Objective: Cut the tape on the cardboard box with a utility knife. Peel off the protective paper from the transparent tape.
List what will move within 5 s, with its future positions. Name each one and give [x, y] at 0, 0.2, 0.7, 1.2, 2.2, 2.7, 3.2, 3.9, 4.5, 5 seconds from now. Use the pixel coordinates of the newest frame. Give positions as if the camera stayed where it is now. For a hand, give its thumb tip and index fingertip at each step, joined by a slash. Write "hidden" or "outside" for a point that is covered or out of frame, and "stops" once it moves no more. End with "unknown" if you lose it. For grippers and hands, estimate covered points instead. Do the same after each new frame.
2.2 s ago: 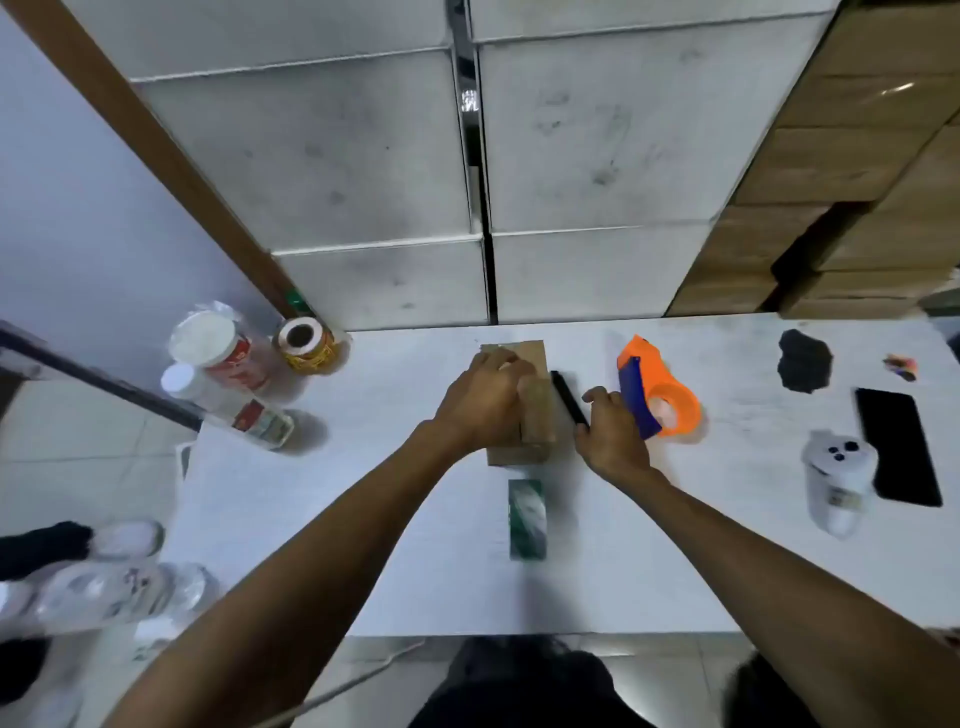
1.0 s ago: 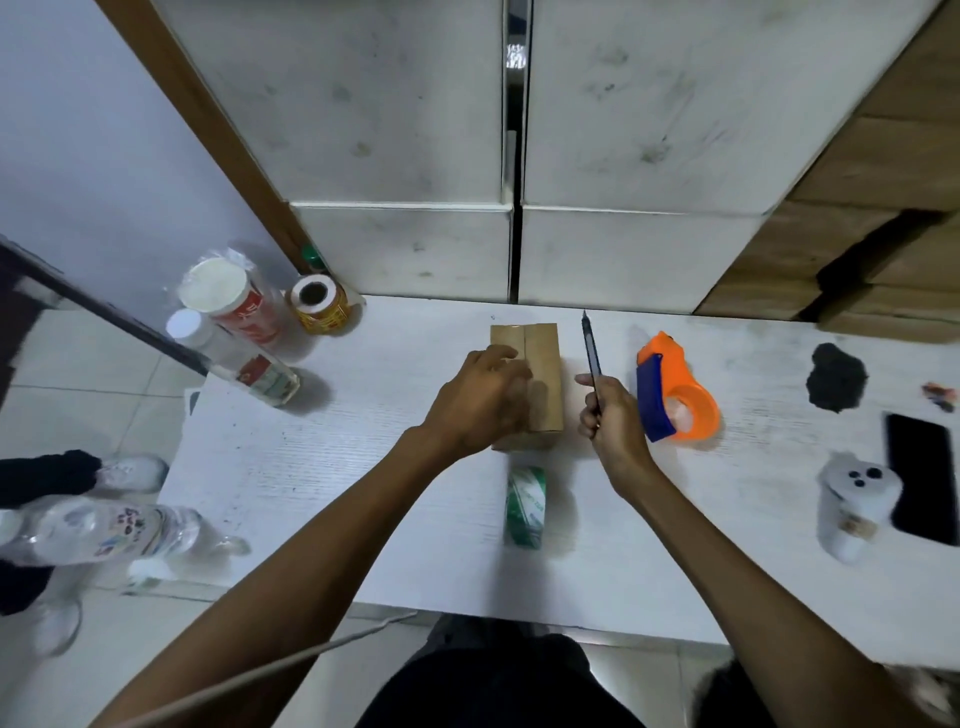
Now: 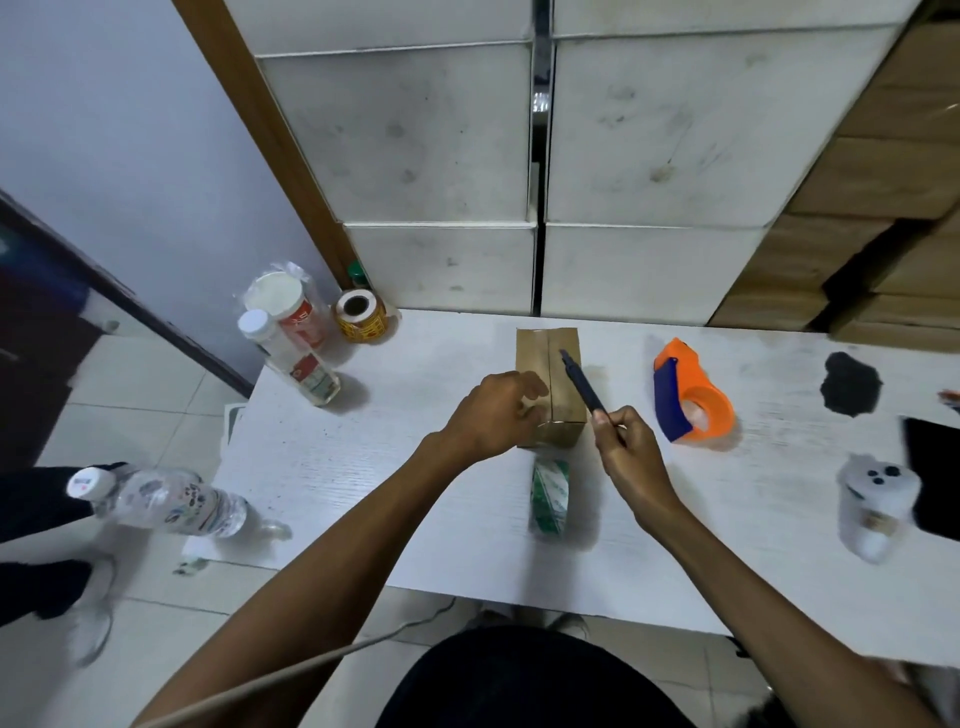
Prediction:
black utility knife: [585, 393] [586, 395] [598, 391] [600, 429] [581, 453] [580, 453] [587, 455] [639, 461] [639, 433] [633, 434]
left hand: [540, 410]/[542, 396] [535, 410]/[537, 388] [561, 475]/[551, 393] [547, 498]/[549, 405] [557, 508]/[555, 399] [556, 508]/[554, 396] [556, 505]/[556, 396] [550, 520]/[554, 397] [550, 522]/[554, 397] [543, 534]/[549, 396]
right hand: [594, 411]/[600, 434] [595, 415]/[606, 442] [612, 410]/[591, 424] [615, 438]/[624, 454] [583, 451]/[583, 452] [577, 451]/[588, 459] [590, 456]/[597, 462] [641, 463]/[647, 472] [639, 466]/[647, 446] [567, 473]/[575, 513]

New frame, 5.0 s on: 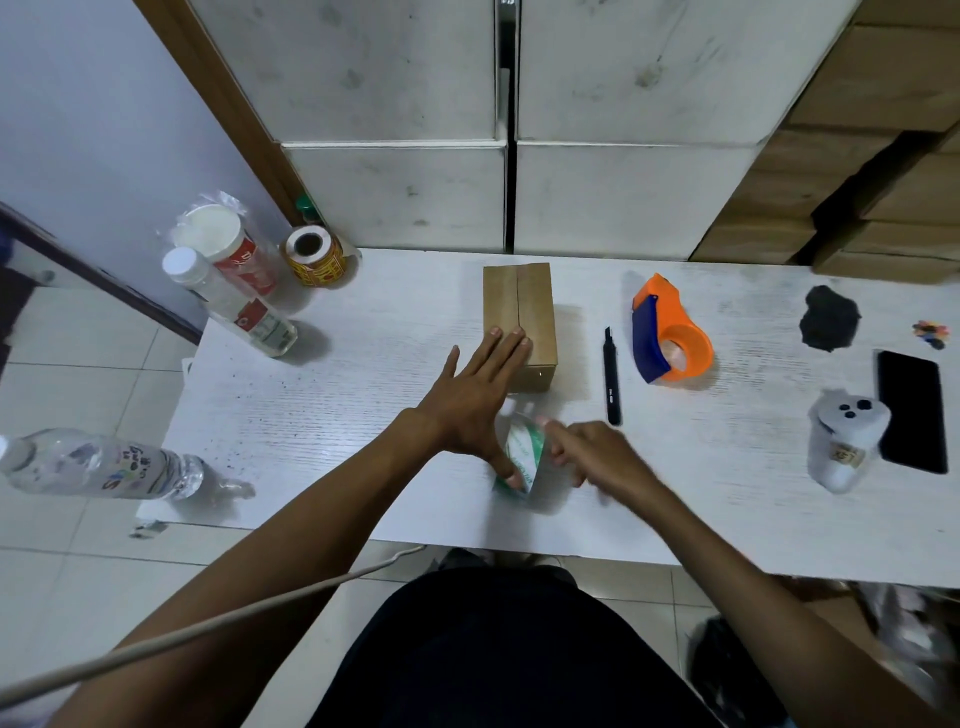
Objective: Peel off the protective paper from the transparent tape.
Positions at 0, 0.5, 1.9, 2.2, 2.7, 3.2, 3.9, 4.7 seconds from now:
transparent tape roll with green and white core: [521, 458] [520, 460] [517, 459] [518, 458] [512, 458] [501, 460] stops
left hand: [517, 482]/[523, 339] [528, 382]/[527, 349] [520, 377]/[513, 351] [518, 376]/[516, 349] [514, 372]/[521, 352] [504, 429]/[503, 432] [493, 443]/[498, 440] [493, 452]/[500, 446]
right hand: [541, 419]/[550, 459] [517, 456]/[526, 475] [514, 458]/[511, 459] [517, 457]/[510, 458] [513, 468]/[507, 463] [499, 473]/[498, 469] [499, 470]/[525, 438] [516, 467]/[519, 462]

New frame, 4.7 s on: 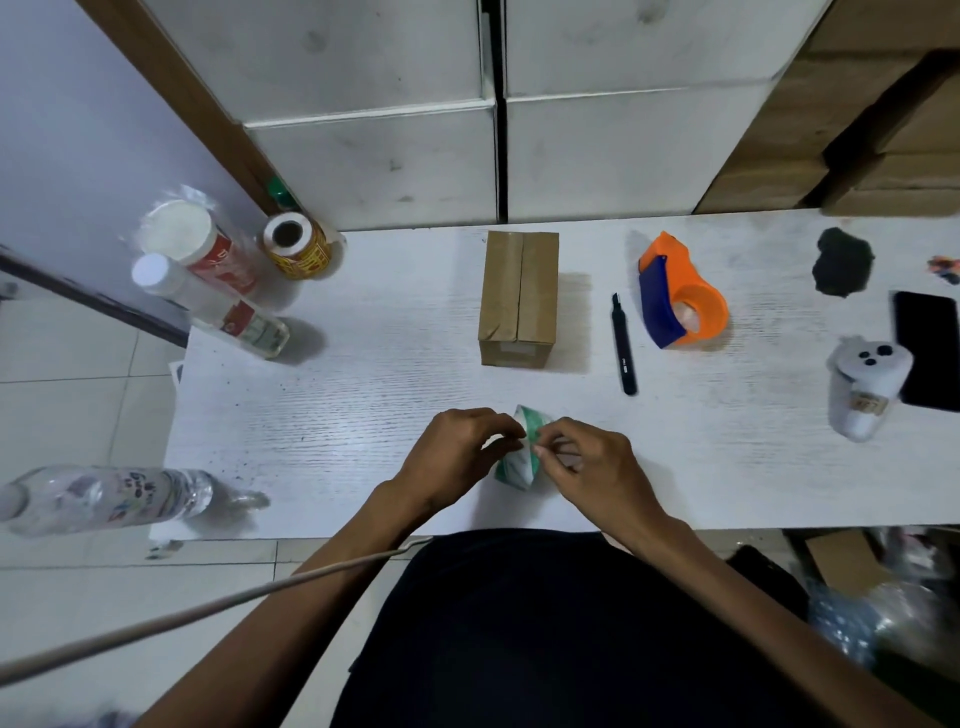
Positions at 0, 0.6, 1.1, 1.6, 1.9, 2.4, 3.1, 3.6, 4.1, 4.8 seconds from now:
left hand: [514, 440]/[520, 433] [515, 446]/[517, 445] [521, 447]/[517, 443] [520, 447]/[509, 445] [516, 450]/[507, 444] [509, 457]/[503, 446] [510, 455]/[505, 443] [515, 448]/[502, 413] [515, 445]/[516, 435] [518, 425]/[494, 412]
right hand: [539, 453]/[541, 448] [536, 455]/[540, 454] [535, 458]/[540, 459] [535, 453]/[546, 462] [532, 457]/[543, 461] [524, 468]/[530, 469] [528, 461]/[533, 466] [531, 457]/[562, 456] [527, 456]/[539, 447] [529, 434]/[545, 440]

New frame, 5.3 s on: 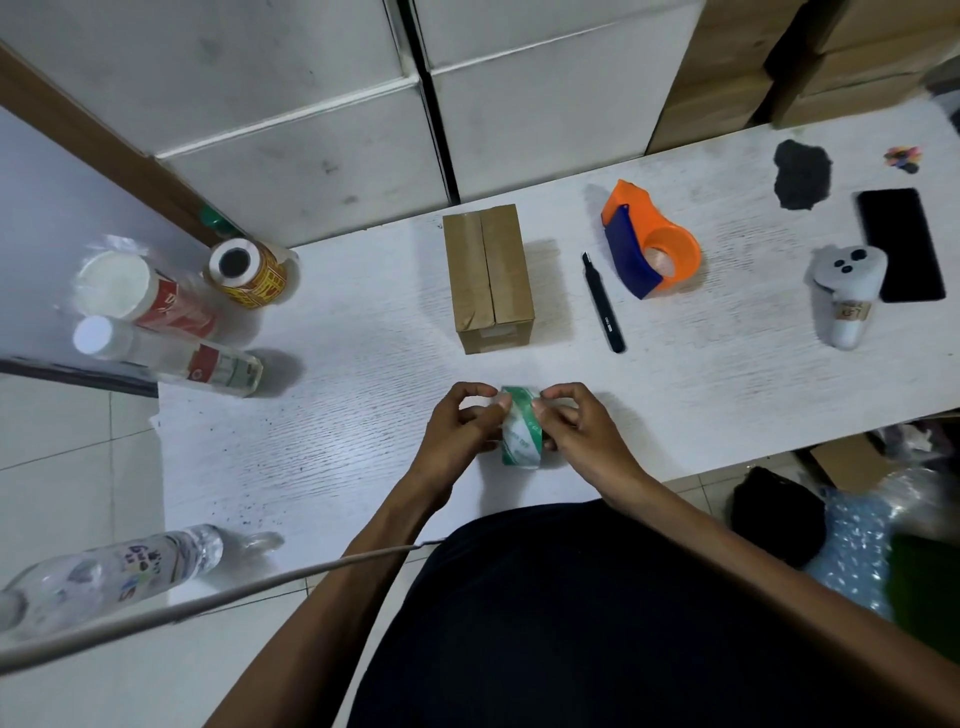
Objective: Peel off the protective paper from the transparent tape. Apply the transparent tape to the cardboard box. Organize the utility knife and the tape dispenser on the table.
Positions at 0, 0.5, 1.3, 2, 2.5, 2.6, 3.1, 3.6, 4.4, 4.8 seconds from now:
black utility knife: [603, 303] [603, 303] [603, 303] [603, 303] [603, 303] [603, 303] [603, 303] [606, 298] [592, 234] [561, 190]
transparent tape roll with green and white core: [521, 426] [546, 373] [598, 284] [735, 174] [741, 220] [733, 232] stops
left hand: [508, 402]/[499, 402] [521, 353]/[531, 370] [494, 336]/[496, 290] [496, 345]/[498, 288] [493, 347]/[496, 285] [494, 343]/[495, 282] [499, 338]/[497, 283] [498, 341]/[494, 268] [501, 312]/[494, 267] [535, 181]/[550, 188]
right hand: [532, 405]/[541, 398] [543, 383]/[557, 366] [601, 279]/[607, 269] [734, 184]/[745, 168] [741, 247]/[743, 230] [729, 261]/[726, 248] [716, 247]/[728, 222] [604, 316]/[631, 303] [596, 263]/[589, 272] [580, 211]/[542, 238]

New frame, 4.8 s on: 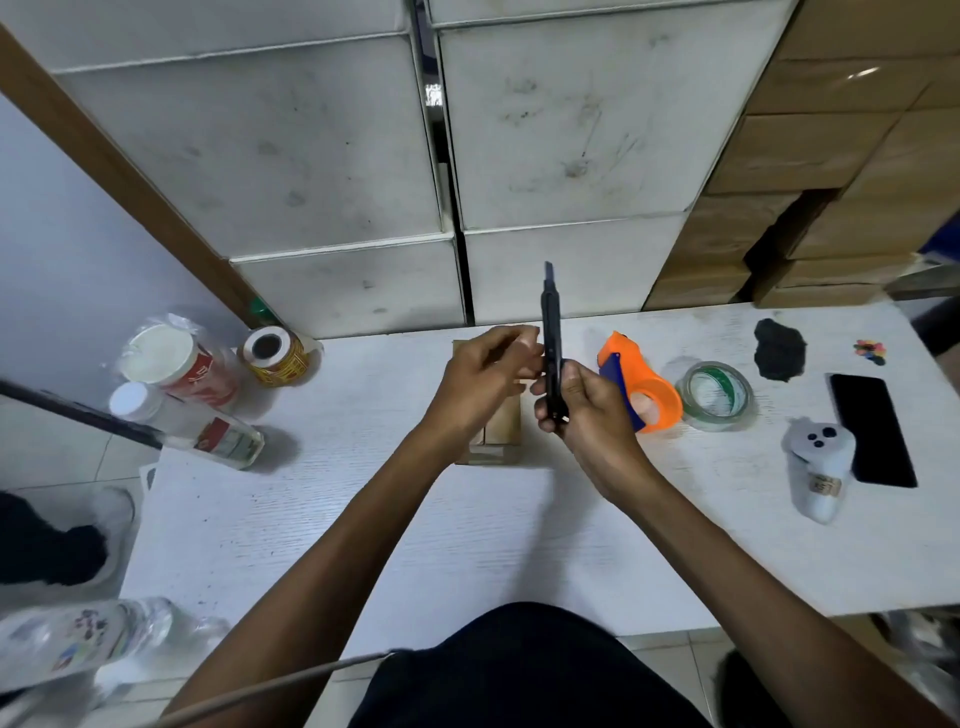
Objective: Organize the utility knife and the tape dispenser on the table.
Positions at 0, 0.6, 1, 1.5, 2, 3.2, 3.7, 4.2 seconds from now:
small brown cardboard box: [487, 401] [487, 401] [487, 401] [487, 401] [487, 401] [459, 390] [395, 394] [378, 399]
black utility knife: [552, 345] [492, 342] [500, 348] [520, 370] [564, 385] [522, 382] stops
orange and blue tape dispenser: [638, 386] [638, 386] [638, 386] [638, 386] [638, 386] [627, 375] [589, 381] [547, 387]
left hand: [529, 336]/[543, 342] [505, 340]/[531, 372] [511, 360]/[532, 364] [534, 383]/[548, 380] [546, 395]/[539, 382] [498, 440]/[476, 387] [435, 442]/[411, 391] [416, 447]/[390, 398]
right hand: [566, 364]/[532, 380] [513, 401]/[493, 418] [510, 400]/[492, 419] [526, 419]/[517, 409] [562, 421]/[560, 424] [616, 396]/[641, 385] [579, 405]/[581, 367] [529, 412]/[539, 393]

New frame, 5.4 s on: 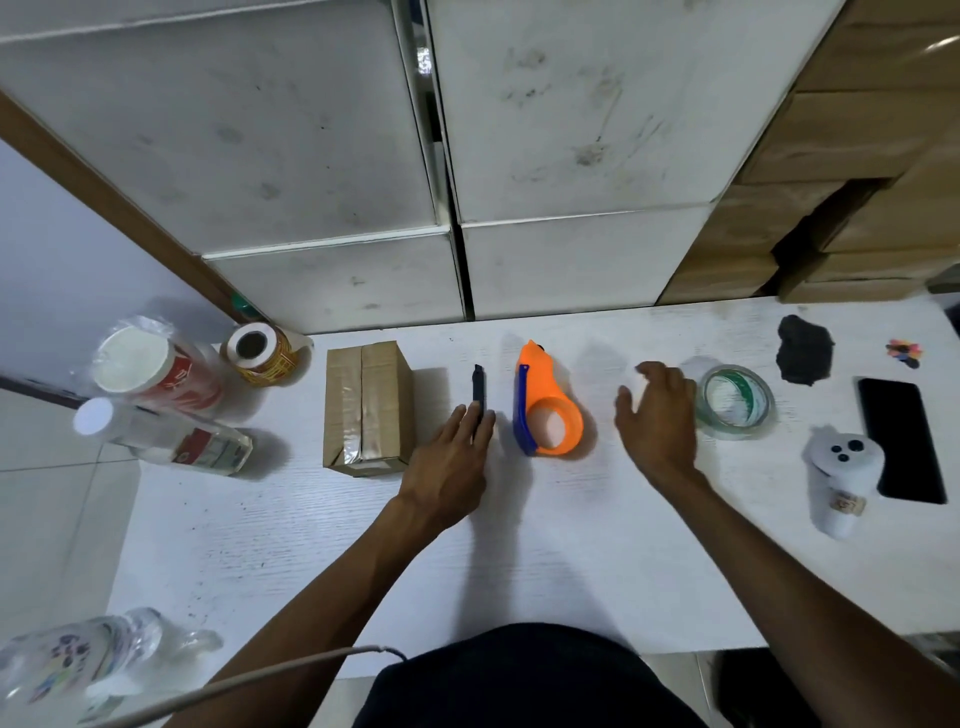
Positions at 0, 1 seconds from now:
transparent tape roll with green and white core: [732, 401] [629, 397]
left hand: [472, 468]/[483, 409] [424, 440]/[386, 376]
right hand: [627, 394]/[640, 377] [614, 429]/[611, 403]

